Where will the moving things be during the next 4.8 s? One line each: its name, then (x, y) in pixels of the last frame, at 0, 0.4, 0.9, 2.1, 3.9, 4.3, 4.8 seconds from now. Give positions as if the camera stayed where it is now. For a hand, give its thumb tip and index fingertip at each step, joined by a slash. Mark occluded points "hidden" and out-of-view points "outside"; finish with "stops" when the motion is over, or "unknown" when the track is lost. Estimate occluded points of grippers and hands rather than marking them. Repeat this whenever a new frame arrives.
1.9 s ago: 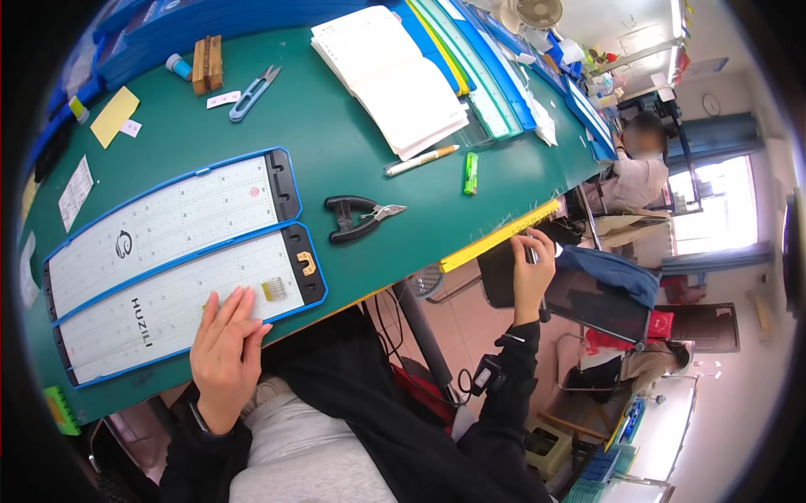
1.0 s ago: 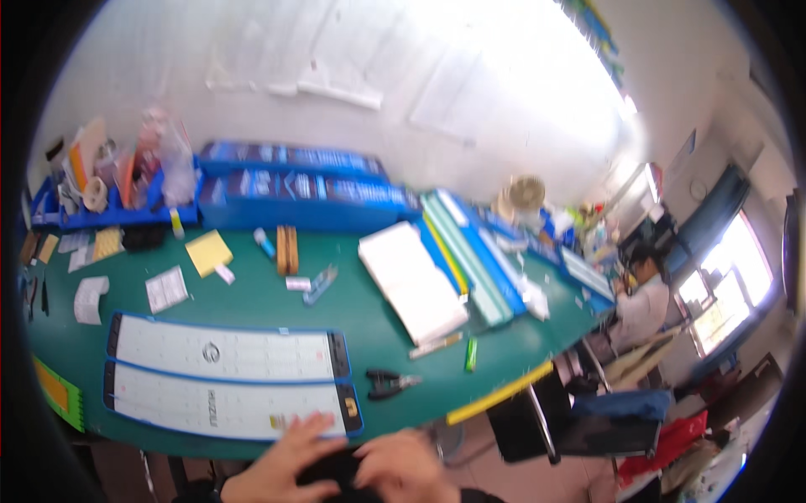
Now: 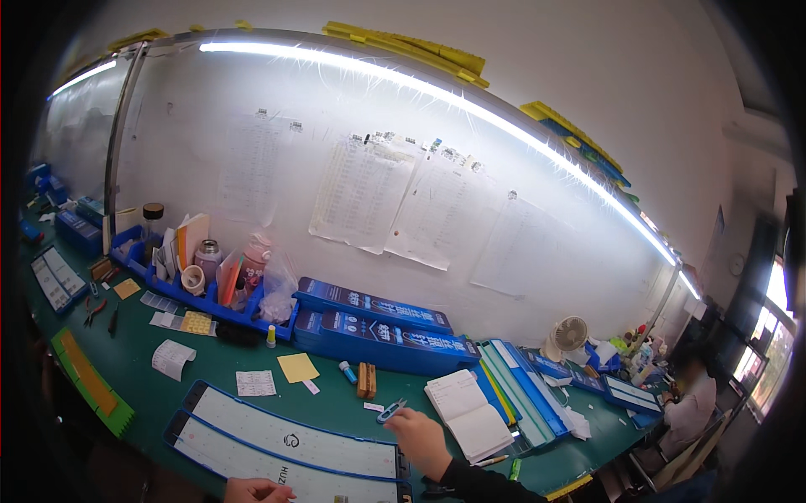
thin fishing line with hooks and blue sleeve: (369, 472) (314, 494) (221, 451) (208, 447) (273, 461) (287, 471) (278, 487)
left hand: (283, 485)/(289, 496) (304, 495)/(311, 500) (180, 443)/(173, 427) (185, 446)/(187, 438) (208, 469)/(204, 449) (209, 462)/(204, 443) outside/(349, 492)
right hand: (388, 427)/(389, 420) (322, 496)/(318, 489) (267, 455)/(273, 457) (220, 449)/(227, 454) (349, 455)/(351, 450) (376, 468)/(375, 465) (383, 483)/(376, 474)

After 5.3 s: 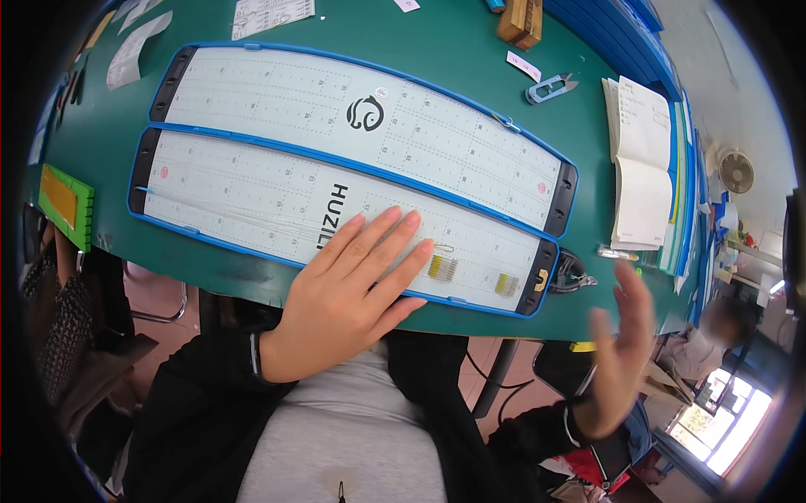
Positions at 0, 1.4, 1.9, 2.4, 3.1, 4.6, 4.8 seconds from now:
black-handled pliers: (569, 274) (506, 258) (509, 259) (503, 258) (508, 266) (554, 132) (549, 123)
left hand: (410, 299)/(425, 245) (406, 301)/(419, 245) (407, 301)/(418, 245) (405, 300)/(417, 246) (402, 301)/(417, 250) (392, 299)/(403, 264) (385, 285)/(397, 259)
right hand: (591, 324)/(635, 274) (585, 250)/(555, 243) (592, 259)/(556, 247) (595, 257)/(557, 248) (599, 258)/(562, 252) (516, 137)/(521, 130) (512, 126)/(516, 122)

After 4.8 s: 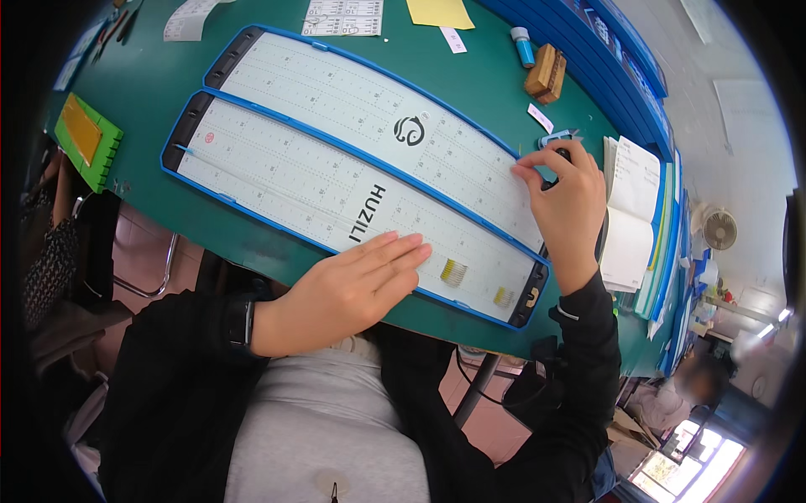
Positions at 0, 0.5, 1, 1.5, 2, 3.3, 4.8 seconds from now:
black-handled pliers: (555, 171) (541, 160) (531, 156) (551, 161) (576, 212) (536, 306) (534, 308)
thin fishing line with hooks and blue sleeve: (330, 223) (313, 220) (300, 212) hidden hidden hidden hidden
left hand: (398, 286)/(415, 263) (379, 288)/(385, 273) (387, 304)/(391, 275) (440, 256)/(424, 265) (405, 296)/(402, 287) (422, 324)/(483, 285) (411, 325)/(481, 286)
right hand: (524, 169)/(528, 166) (509, 160)/(516, 159) (507, 156)/(509, 154) (520, 157)/(524, 159) (552, 207)/(553, 197) (598, 309)/(572, 302) (600, 311)/(578, 302)

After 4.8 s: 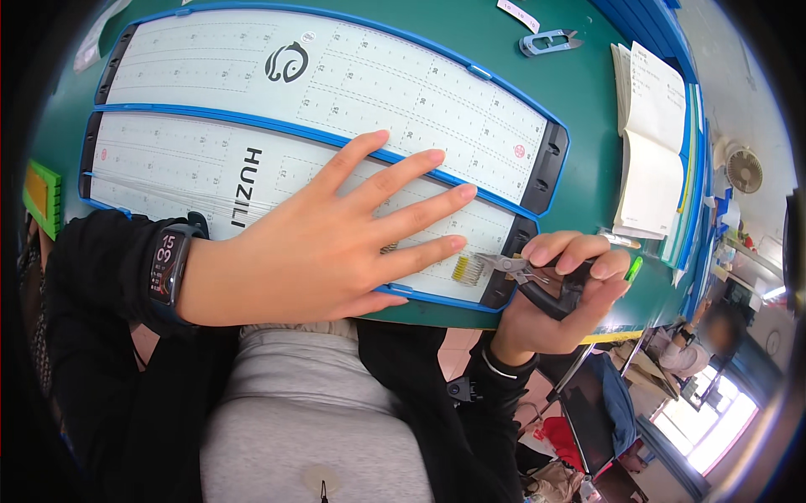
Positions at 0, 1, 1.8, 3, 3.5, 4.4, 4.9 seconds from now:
black-handled pliers: (535, 278) (543, 276) (544, 284) (539, 286) (552, 289) (543, 291) (541, 291)
left hand: (377, 304)/(458, 250) (379, 305)/(454, 250) (366, 304)/(448, 249) (369, 299)/(430, 258) (390, 288)/(440, 259) (389, 288)/(422, 268) (387, 290)/(416, 265)
right hand: (626, 285)/(596, 270) (642, 280)/(612, 266) (644, 281)/(609, 277) (640, 288)/(604, 287) (647, 292)/(623, 283) (639, 293)/(605, 293) (638, 294)/(601, 296)

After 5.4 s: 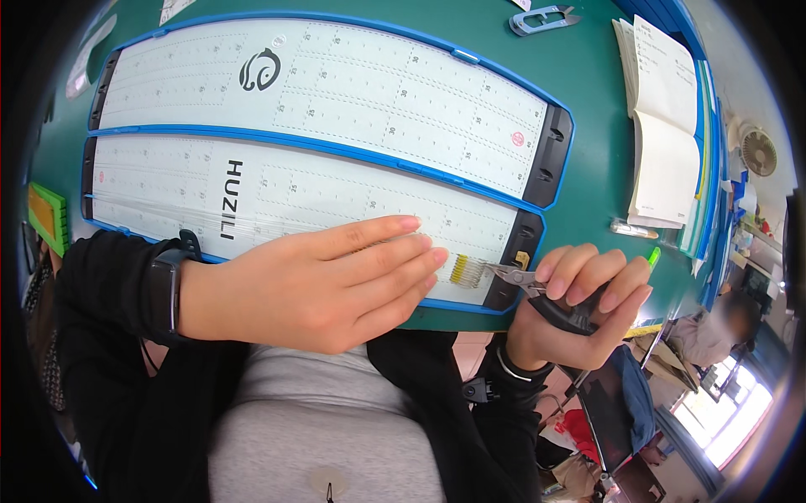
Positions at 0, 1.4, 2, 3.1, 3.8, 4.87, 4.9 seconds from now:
black-handled pliers: (545, 290) (553, 290) (552, 288) (552, 291) (550, 297) (558, 310) (572, 312)
right hand: (654, 292)/(612, 298) (658, 294)/(621, 299) (659, 289)/(622, 294) (656, 293)/(622, 296) (655, 294)/(619, 299) (662, 309)/(625, 313) (667, 323)/(634, 320)

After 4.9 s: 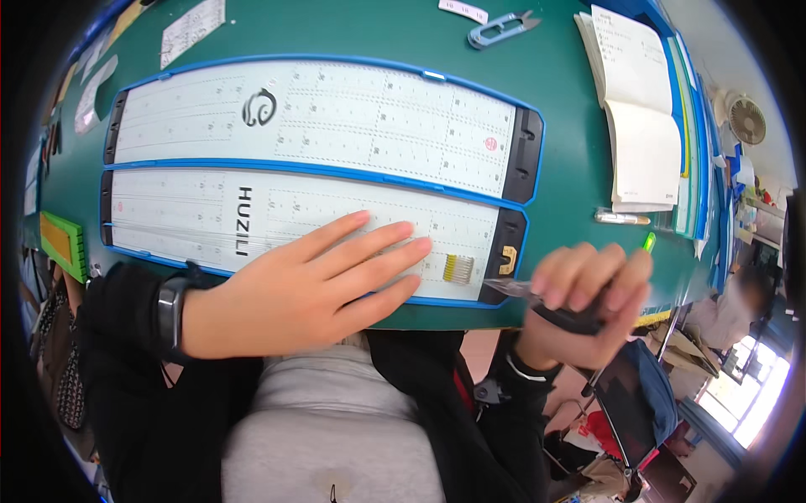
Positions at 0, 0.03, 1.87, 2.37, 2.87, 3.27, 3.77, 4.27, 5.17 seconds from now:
black-handled pliers: (548, 301) (561, 302) (584, 251) (584, 251) (584, 251) (584, 251) (584, 251) hidden hidden
thin fishing line with hooks and blue sleeve: hidden hidden hidden hidden outside (390, 363) (281, 353) (145, 214) (131, 202)
left hand: (361, 304)/(402, 278) (353, 309)/(393, 280) (324, 285)/(329, 265) (359, 290)/(361, 257) outside (140, 282)/(181, 300) (266, 356)/(277, 356) (122, 218)/(109, 192) (122, 221)/(115, 192)
right hand: (650, 288)/(613, 296) (657, 300)/(623, 302) (634, 327)/(643, 321) (632, 307)/(635, 299) outside (714, 158)/(698, 126) (301, 358)/(266, 339) (165, 216)/(175, 207) (139, 192)/(144, 189)

